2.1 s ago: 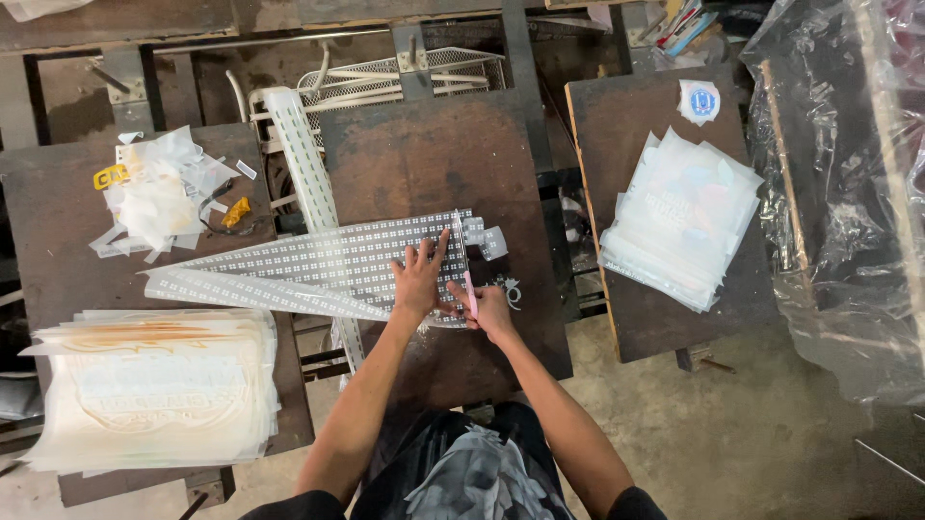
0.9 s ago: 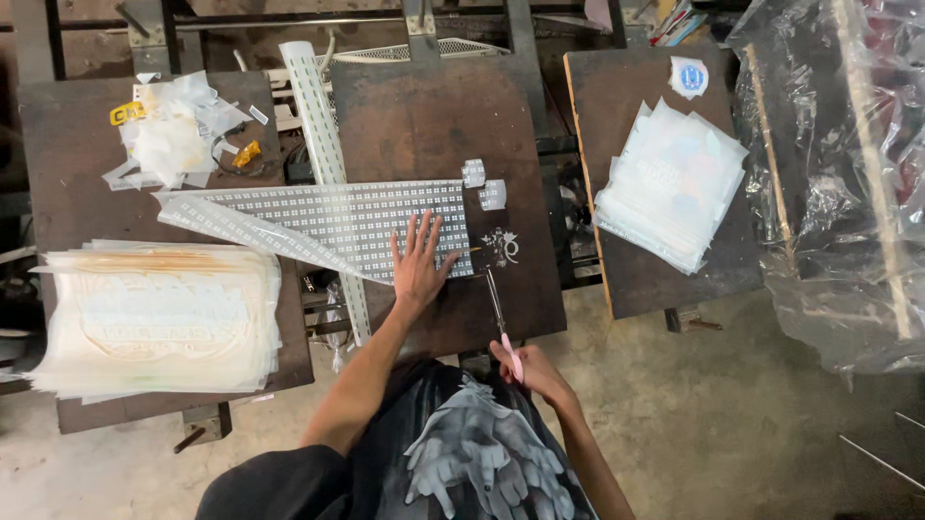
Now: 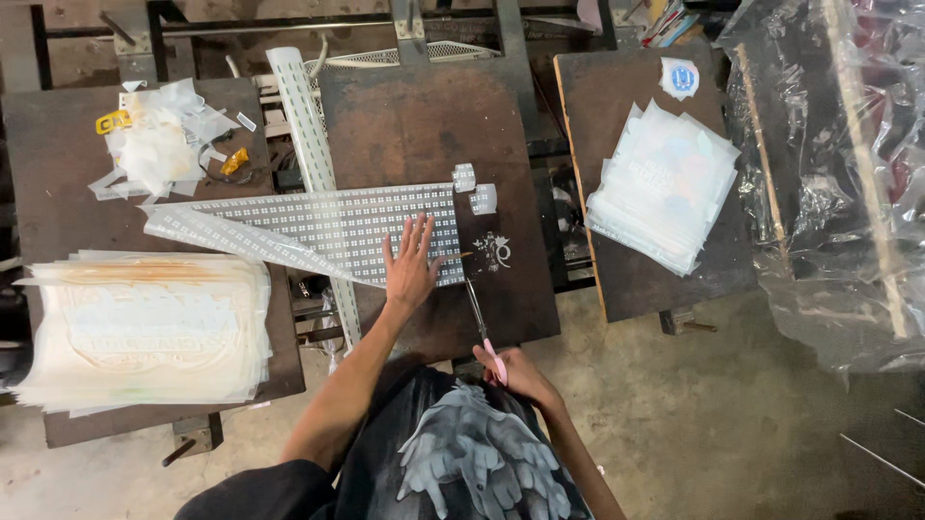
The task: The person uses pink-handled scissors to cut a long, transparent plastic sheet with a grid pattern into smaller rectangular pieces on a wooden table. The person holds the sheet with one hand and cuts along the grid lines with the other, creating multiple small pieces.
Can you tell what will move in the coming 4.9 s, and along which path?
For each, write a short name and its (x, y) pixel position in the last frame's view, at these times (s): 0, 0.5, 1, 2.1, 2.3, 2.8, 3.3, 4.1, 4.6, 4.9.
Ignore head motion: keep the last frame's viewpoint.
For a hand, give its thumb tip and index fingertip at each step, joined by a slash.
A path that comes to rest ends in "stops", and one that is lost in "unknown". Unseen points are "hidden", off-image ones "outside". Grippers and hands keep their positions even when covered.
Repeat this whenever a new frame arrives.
pink-handled scissors: (484, 335) (484, 338) (476, 337) (465, 337) (465, 337) (466, 337) (467, 335) (465, 326) stops
left hand: (445, 258)/(433, 217) (450, 273)/(439, 243) (449, 293)/(450, 280) (448, 288)/(454, 285) stops
right hand: (469, 354)/(484, 384) (473, 353)/(486, 384) (461, 351)/(476, 382) (442, 350)/(459, 378) (443, 350)/(459, 376) (444, 350)/(461, 377) (446, 346)/(462, 373) (444, 340)/(462, 366) stops

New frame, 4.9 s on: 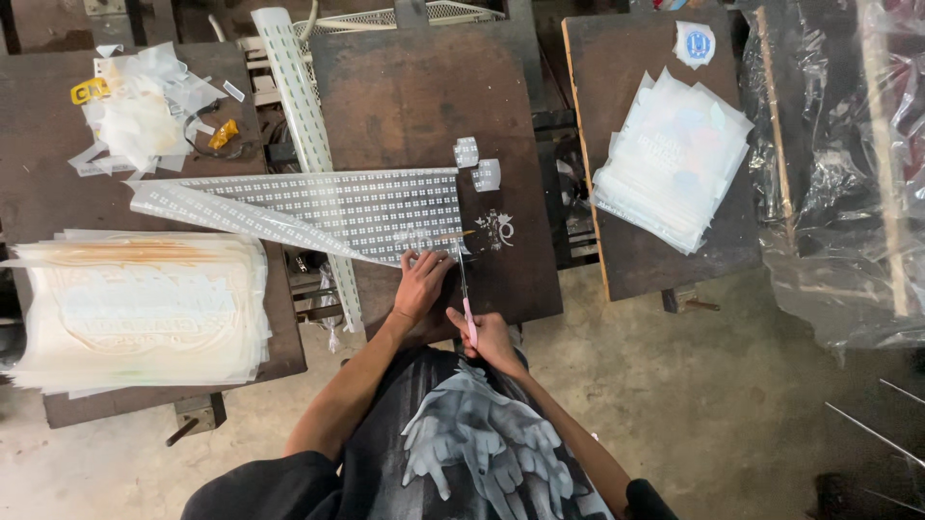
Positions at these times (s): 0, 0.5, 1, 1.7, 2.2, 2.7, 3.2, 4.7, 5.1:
pink-handled scissors: (467, 299) (465, 295) (465, 291) (465, 290) (462, 284) (460, 282) (463, 275) (460, 270) (460, 265)
left hand: (446, 265)/(453, 263) (447, 264)/(454, 262) (447, 264)/(454, 261) (442, 243)/(437, 197) (440, 254)/(435, 191) stops
right hand: (445, 312)/(462, 339) (445, 309)/(463, 336) (445, 305)/(461, 331) (445, 305)/(460, 329) (441, 295)/(456, 321) (439, 295)/(455, 322) (442, 289)/(461, 315) (438, 285)/(457, 310) (438, 278)/(456, 303)

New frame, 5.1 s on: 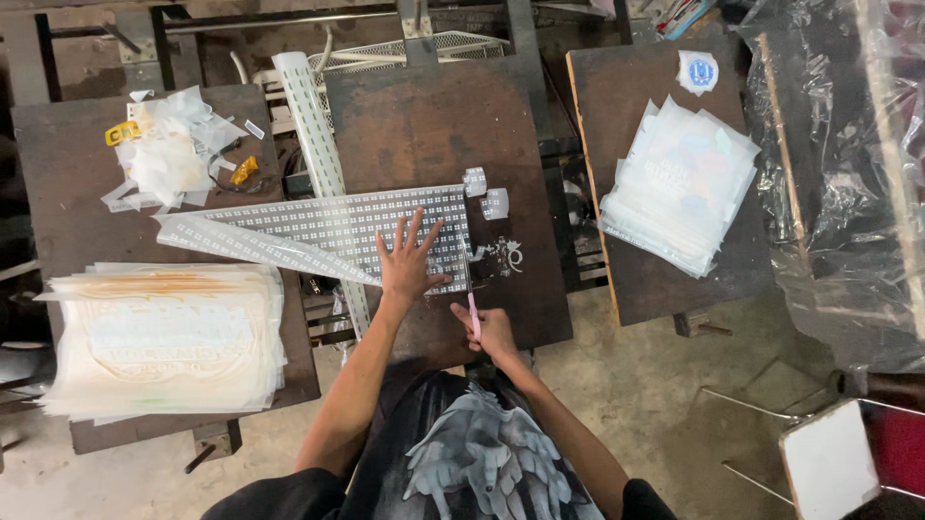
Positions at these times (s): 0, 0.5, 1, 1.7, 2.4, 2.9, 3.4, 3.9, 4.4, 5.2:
pink-handled scissors: (471, 293) (470, 290) (468, 286) (469, 280) (467, 273) (467, 267) (466, 263) (469, 260) (468, 257) (464, 248)
right hand: (449, 307)/(467, 331) (450, 302)/(466, 327) (450, 297)/(465, 324) (448, 293)/(465, 317) (447, 284)/(464, 309) (447, 277)/(464, 304) (446, 275)/(462, 301) (447, 275)/(466, 299) (446, 271)/(464, 295) (444, 261)/(460, 284)

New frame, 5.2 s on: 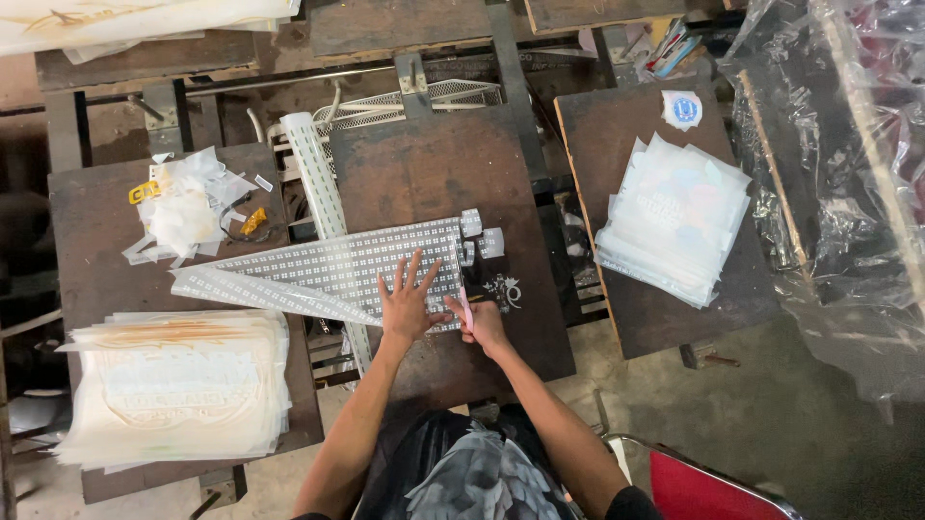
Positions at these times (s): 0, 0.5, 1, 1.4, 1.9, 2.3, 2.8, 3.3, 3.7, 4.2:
pink-handled scissors: (462, 287) (461, 283) (461, 280) (459, 275) (458, 271) (459, 269) (472, 283) (504, 318) (520, 314) (512, 211)
long grid-patterned plastic sheet: (328, 274) (327, 273) (327, 273) (325, 273) (324, 273) (325, 272) (327, 282) (314, 259) stops
curled printed plastic strip: (470, 222) (470, 222) (470, 222) (470, 222) (470, 222) (470, 222) (470, 222) (476, 217) (471, 185) (466, 314)
left hand: (447, 320)/(441, 259) (449, 320)/(441, 260) (448, 319)/(442, 259) (448, 319)/(441, 259) (448, 321)/(441, 260) (447, 320)/(441, 260) (450, 318)/(437, 264) (486, 212)/(466, 207) (477, 206)/(463, 181) (462, 344)/(471, 332)
right hand: (443, 300)/(459, 322) (442, 294)/(459, 317) (441, 289)/(458, 314) (439, 287)/(457, 310) (439, 281)/(456, 306) (440, 277)/(456, 300) (449, 306)/(475, 325) (483, 338)/(506, 358) (497, 340)/(509, 350) (491, 236)/(502, 241)

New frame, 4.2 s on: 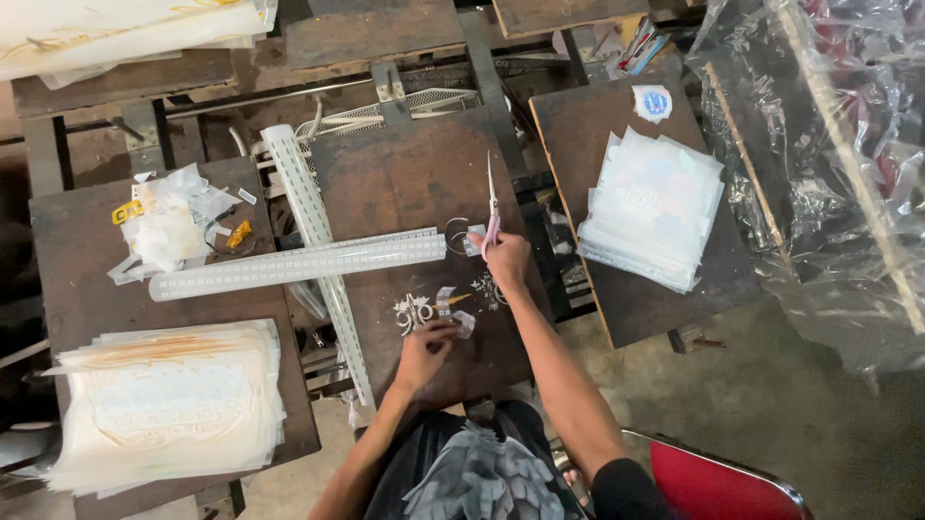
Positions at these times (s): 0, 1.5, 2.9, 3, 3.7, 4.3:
pink-handled scissors: (493, 209) (492, 307) (489, 313) (497, 333) (485, 370) (476, 361)
curled printed plastic strip: (476, 240) (457, 210) stops
left hand: (451, 343)/(460, 330) (458, 323)/(462, 312) (453, 316)/(452, 315) (453, 306)/(452, 306) (454, 311)/(450, 305) (459, 320)/(456, 318)
right hand: (474, 235)/(485, 239) (464, 332)/(471, 330) (469, 342)/(478, 343) (478, 358)/(493, 372) (473, 389)/(491, 410) (463, 375)/(478, 399)

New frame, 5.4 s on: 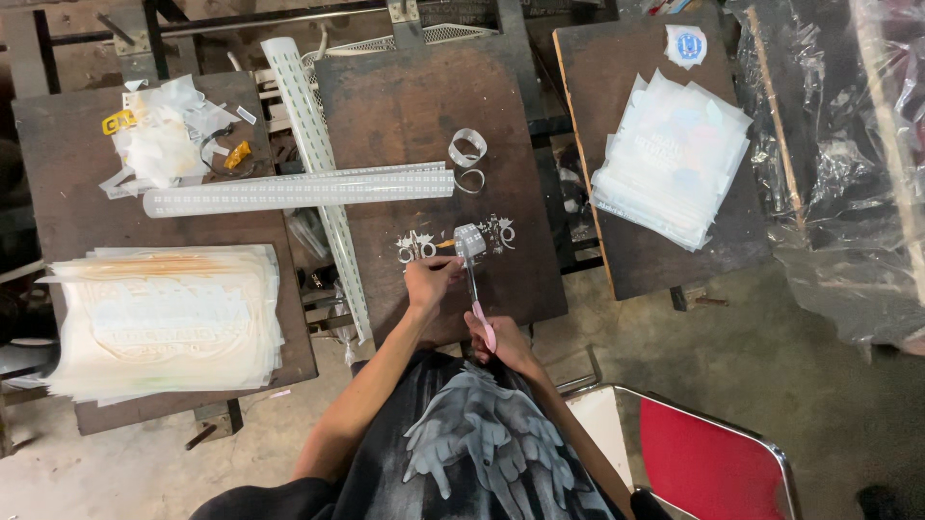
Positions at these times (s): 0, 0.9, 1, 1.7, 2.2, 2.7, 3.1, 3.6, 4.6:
pink-handled scissors: (476, 302) (476, 302) (483, 306) (503, 236) (507, 181) (476, 109) (482, 217) (481, 244) (472, 237)
long grid-patterned plastic sheet: (301, 191) (301, 191) (301, 191) (301, 191) (301, 191) (298, 199) (304, 221) (307, 227) (316, 226)
curled printed plastic strip: (468, 240) (466, 240) (453, 246) (473, 239) (469, 216) (461, 142) (398, 153) stops
left hand: (462, 261)/(459, 256) (460, 259)/(456, 257) (441, 251)/(439, 250) (472, 283)/(464, 270) (450, 245)/(447, 238) (392, 214)/(392, 175) (424, 241)/(400, 217) (423, 255)/(407, 219) (423, 268)/(417, 198)
right hand: (461, 315)/(474, 341) (459, 318)/(475, 340) (467, 329)/(485, 341) (476, 261)/(480, 258) (485, 207)/(487, 201) (469, 139)/(479, 136) (463, 238)/(479, 238) (457, 268)/(476, 269) (455, 260)/(471, 260)

